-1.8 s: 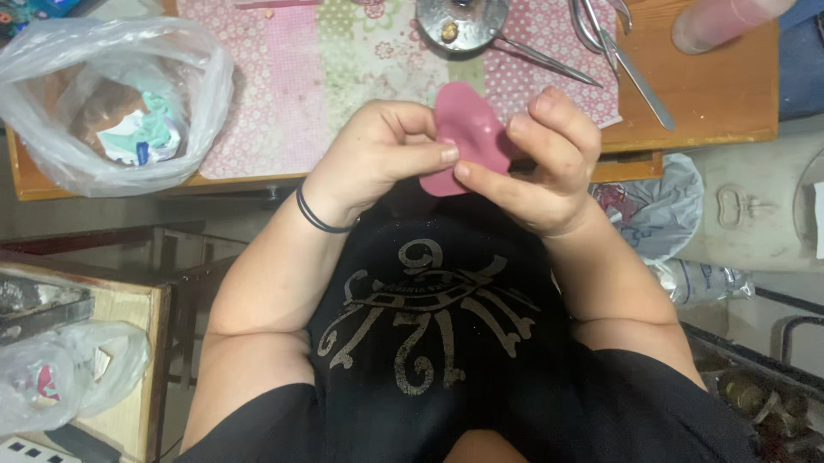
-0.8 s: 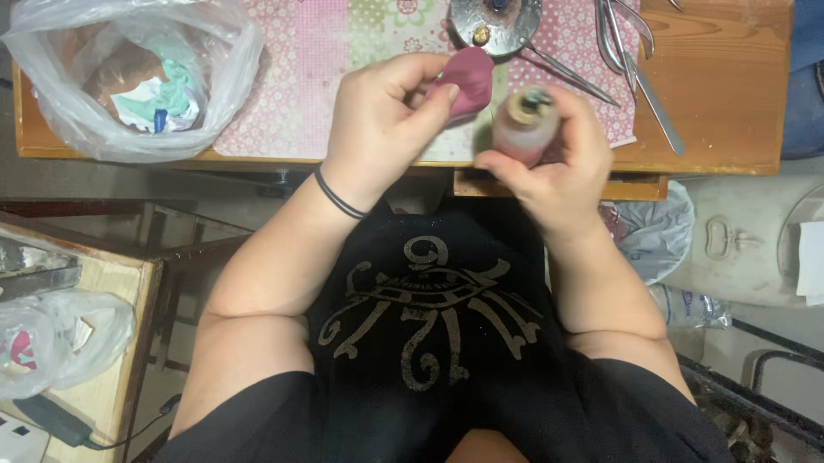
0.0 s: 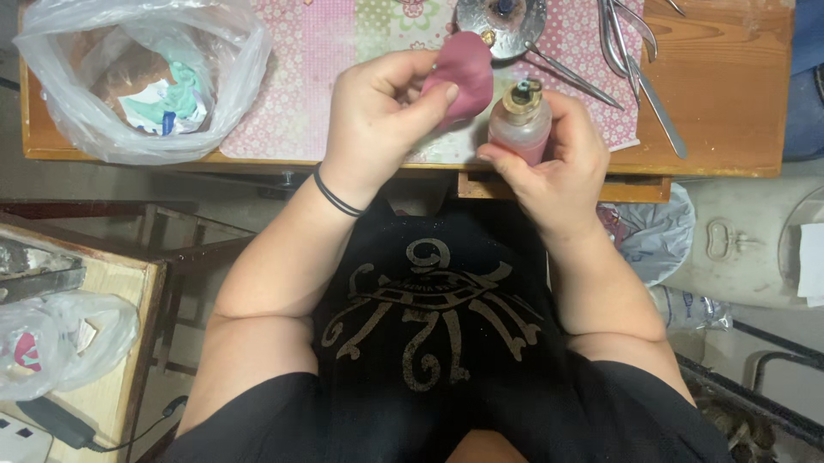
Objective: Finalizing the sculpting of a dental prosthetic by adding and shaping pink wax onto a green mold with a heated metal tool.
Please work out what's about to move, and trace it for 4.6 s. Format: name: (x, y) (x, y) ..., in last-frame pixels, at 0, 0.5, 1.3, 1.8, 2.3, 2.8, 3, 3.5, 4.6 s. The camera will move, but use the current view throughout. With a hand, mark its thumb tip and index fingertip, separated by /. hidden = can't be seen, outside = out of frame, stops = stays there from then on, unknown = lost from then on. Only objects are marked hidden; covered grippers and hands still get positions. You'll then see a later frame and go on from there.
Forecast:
green dental mold covered in pink wax: (462, 80) (464, 89) (492, 145) (492, 162) (494, 160) (492, 161) (497, 158) (495, 169) (496, 178)
alcohol torch bottle with pink liquid: (520, 122) (669, 103) (756, 69) stops
left hand: (451, 89)/(455, 62) (457, 97)/(458, 63) (494, 140)/(486, 127) (493, 160)/(475, 134) (485, 151)/(504, 157) (486, 178)/(497, 136) (490, 180)/(495, 132) (489, 182)/(498, 139) (492, 177)/(499, 162)
right hand: (478, 149)/(530, 103) (619, 116)/(677, 93) (506, 146)/(509, 114) (519, 144)/(511, 137) (517, 115)/(519, 130) (501, 180)/(514, 152) (509, 178)/(522, 147) (494, 193)/(512, 151) (486, 182)/(500, 154)

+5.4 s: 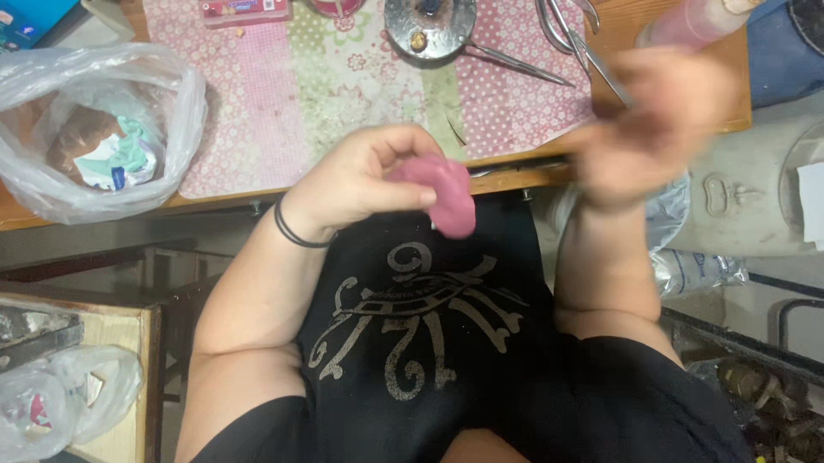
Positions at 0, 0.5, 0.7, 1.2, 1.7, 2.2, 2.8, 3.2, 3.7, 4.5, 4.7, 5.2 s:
green dental mold covered in pink wax: (438, 190) (414, 116) (410, 96) (404, 88) (404, 82) (399, 116) (418, 142) (409, 168) (430, 180) (424, 198) (423, 200) (432, 201)
alcohol torch bottle with pink liquid: (695, 22) (626, 59) (487, 125) (470, 121) (498, 130) (700, 15) (676, 29) stops
left hand: (438, 195)/(444, 170) (412, 132)/(394, 105) (409, 120)/(388, 94) (403, 113)/(379, 91) (405, 111)/(376, 84) (401, 127)/(360, 69) (426, 152)/(378, 89) (419, 164)/(393, 83) (439, 199)/(433, 154) (411, 198)/(424, 186) (417, 212)/(419, 195) (432, 208)/(389, 50)
right hand: (568, 134)/(644, 75) (585, 78)/(674, 19) (457, 166)/(491, 102) (439, 151)/(480, 94) (466, 156)/(511, 107) (670, 23)/outside (452, 155)/(475, 121) (452, 187)/(442, 152) (447, 190)/(444, 152) (443, 199)/(444, 186) (443, 207)/(443, 188) (438, 224)/(435, 222)

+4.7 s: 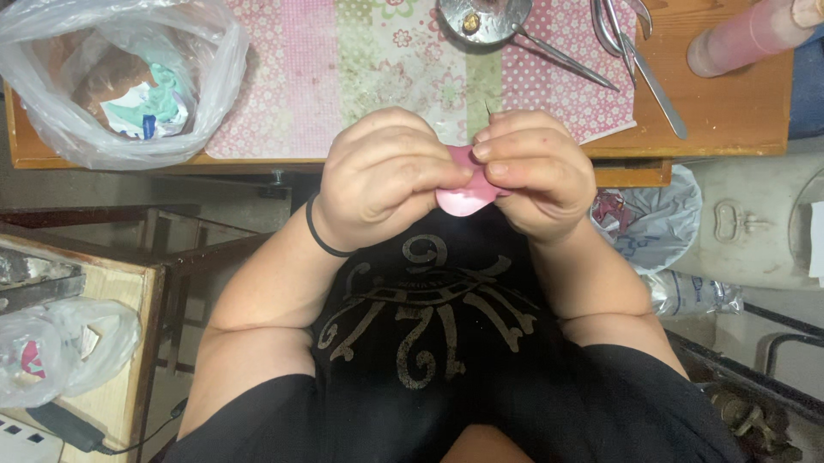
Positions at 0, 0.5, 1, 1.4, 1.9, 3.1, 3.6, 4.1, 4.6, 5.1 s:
green dental mold covered in pink wax: (469, 181) (475, 185) (471, 128) (447, 81) (438, 78) (401, 58) (429, 77) (442, 79) (441, 88) (438, 92)
alcohol torch bottle with pink liquid: (752, 36) (752, 36) (752, 36) (603, 92) (506, 121) (752, 34) stops
flat-handled metal scalpel: (654, 87) (654, 87) (654, 87) (654, 87) (654, 87) (654, 87) (668, 62) (642, 93) (539, 131) (528, 133)
left hand: (464, 192)/(466, 175) (472, 193)/(458, 21) (473, 141)/(477, 108) (444, 88)/(438, 79) (429, 92)/(419, 79) (406, 76)/(377, 49) (433, 91)/(414, 55) (458, 91)/(449, 69) (457, 103)/(450, 74) (457, 108)/(449, 81)
right hand: (486, 192)/(488, 173) (474, 210)/(473, 207) (751, 23)/outside (554, 126)/(625, 60) (469, 155)/(525, 89) (743, 67)/(761, 75) (676, 109)/(677, 103) (620, 116)/(617, 107) (498, 123)/(525, 124) (484, 130)/(513, 133)

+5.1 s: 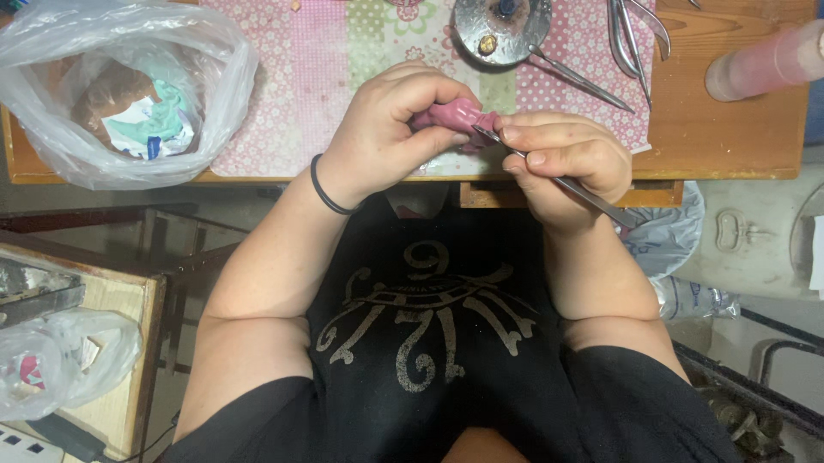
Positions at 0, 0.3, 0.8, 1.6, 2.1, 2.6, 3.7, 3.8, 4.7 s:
green dental mold covered in pink wax: (456, 118) (456, 130) (460, 128) (466, 143) (461, 141) (455, 148) (460, 140) (459, 140) (448, 135)
flat-handled metal scalpel: (556, 176) (554, 182) (551, 187) (607, 191) (549, 205) (553, 202) (559, 201) (558, 201) (541, 203)
left hand: (475, 135)/(468, 108) (468, 141)/(466, 122) (472, 143)/(465, 116) (482, 164)/(473, 139) (478, 159)/(471, 133) (472, 165)/(470, 142) (477, 157)/(469, 132) (477, 157)/(471, 132) (473, 144)/(453, 123)
right hand: (503, 159)/(534, 165) (500, 165)/(532, 172) (513, 166)/(537, 174) (556, 160)/(588, 162) (504, 178)/(535, 183) (503, 184)/(535, 184) (514, 179)/(545, 184) (512, 178)/(543, 182) (509, 177)/(528, 189)

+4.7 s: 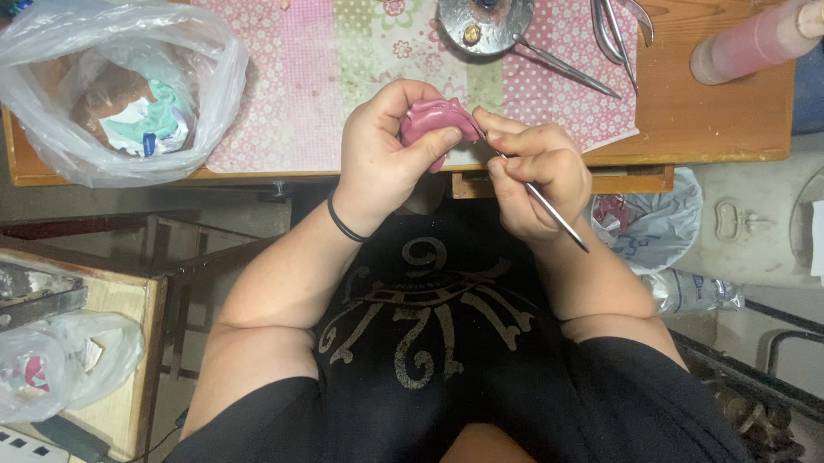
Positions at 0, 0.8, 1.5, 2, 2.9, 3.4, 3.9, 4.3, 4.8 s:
green dental mold covered in pink wax: (435, 122) (442, 135) (451, 145) (456, 167) (442, 127) (441, 104) (443, 102) (441, 101) (441, 92)
alcohol torch bottle with pink liquid: (756, 41) (756, 41) (756, 41) (756, 41) (753, 43) (500, 142) (496, 140) (685, 74) (739, 41)
flat-handled metal scalpel: (525, 183) (535, 149) (551, 174) (551, 166) (766, 82) (543, 173) (538, 172) (680, 134) (779, 165)
left hand: (461, 131)/(439, 110) (474, 149)/(463, 125) (476, 165)/(459, 133) (472, 158)/(458, 160) (461, 136)/(456, 112) (434, 112)/(443, 88) (443, 112)/(422, 76) (457, 113)/(448, 84) (455, 111)/(452, 82)
right hand: (496, 161)/(514, 172) (480, 139)/(506, 122) (489, 184)/(527, 151) (490, 175)/(524, 140) (717, 47)/(788, 63) (470, 180)/(548, 154) (466, 171)/(540, 157) (636, 94)/(711, 103) outside

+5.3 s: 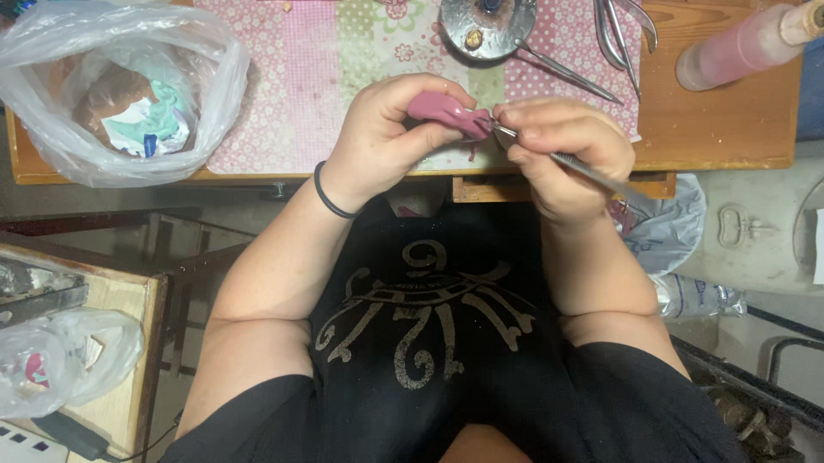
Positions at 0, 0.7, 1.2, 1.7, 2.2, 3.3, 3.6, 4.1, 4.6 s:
green dental mold covered in pink wax: (449, 113) (445, 127) (443, 131) (435, 126) (436, 122) (471, 123) (463, 105) (459, 101) (461, 98)
alcohol torch bottle with pink liquid: (743, 48) (743, 48) (743, 48) (743, 48) (743, 48) (743, 48) (709, 68) (521, 135) (534, 140)
flat-handled metal scalpel: (573, 163) (563, 167) (556, 180) (550, 192) (544, 207) (773, 118) (707, 133) (558, 182) (569, 188)
left hand: (469, 129)/(467, 103) (468, 142)/(463, 122) (462, 143)/(460, 124) (450, 135)/(446, 112) (457, 137)/(448, 108) (475, 139)/(482, 114) (467, 121)/(465, 78) (467, 113)/(424, 30) (467, 110)/(420, 44)
right hand: (511, 147)/(523, 140) (499, 159)/(526, 154) (505, 167)/(534, 165) (510, 165)/(532, 169) (505, 179)/(515, 178) (755, 58)/(813, 80) (671, 89)/(739, 100) (494, 163)/(567, 155) (508, 166)/(579, 164)

